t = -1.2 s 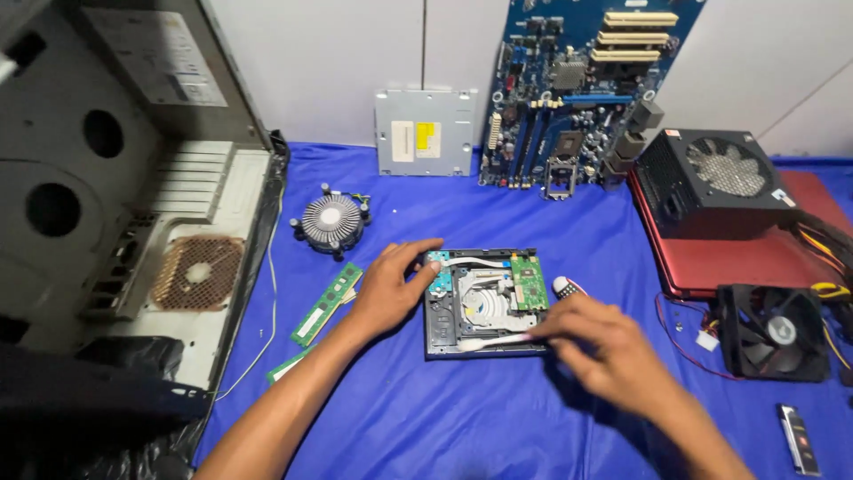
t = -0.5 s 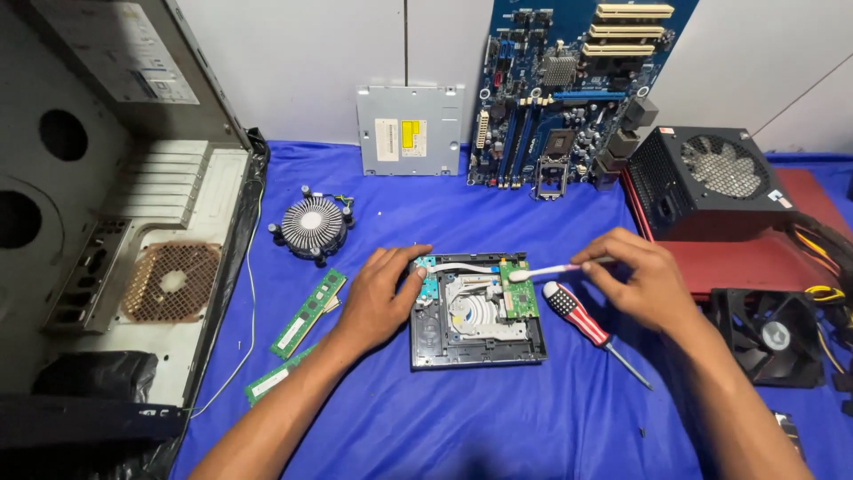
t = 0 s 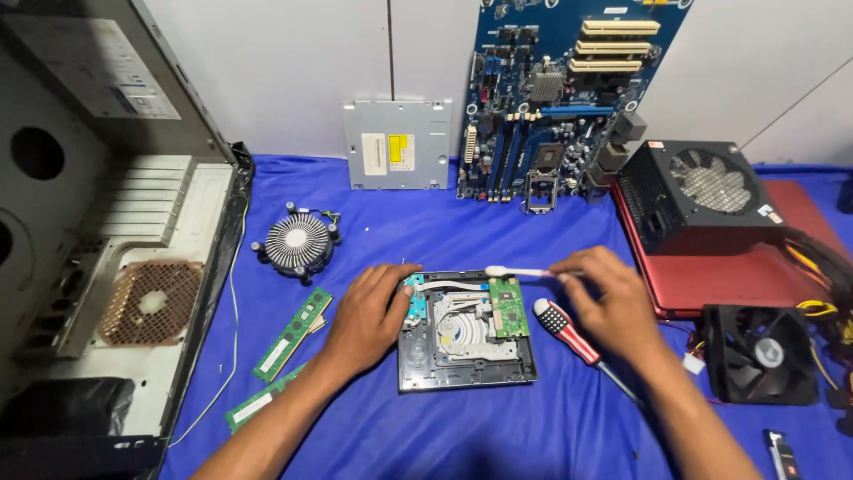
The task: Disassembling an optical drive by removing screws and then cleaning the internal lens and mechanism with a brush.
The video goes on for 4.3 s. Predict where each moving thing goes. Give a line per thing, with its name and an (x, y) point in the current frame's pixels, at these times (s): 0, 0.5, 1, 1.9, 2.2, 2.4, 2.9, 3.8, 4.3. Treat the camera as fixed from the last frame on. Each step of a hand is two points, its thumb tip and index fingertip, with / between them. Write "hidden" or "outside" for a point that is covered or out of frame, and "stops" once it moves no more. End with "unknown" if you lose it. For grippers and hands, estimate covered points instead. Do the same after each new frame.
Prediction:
white and pink toothbrush: (537, 272) (506, 271) (483, 259) (565, 295) (558, 286) (564, 260) (542, 272) (554, 288) (552, 321)
left hand: (408, 288)/(421, 267) (408, 286)/(420, 267) (392, 282)/(414, 260) (385, 290)/(412, 271) (392, 283)/(414, 270) (410, 290)/(411, 259) (473, 287)/(472, 271) (416, 266)/(422, 266) (409, 265)/(417, 272)
right hand: (562, 276)/(551, 273) (536, 279)/(524, 275) (516, 273)/(499, 266) (598, 299)/(585, 296) (597, 291)/(580, 286) (599, 273)/(585, 265) (570, 284)/(558, 275) (575, 292)/(574, 291) (572, 321)/(574, 319)

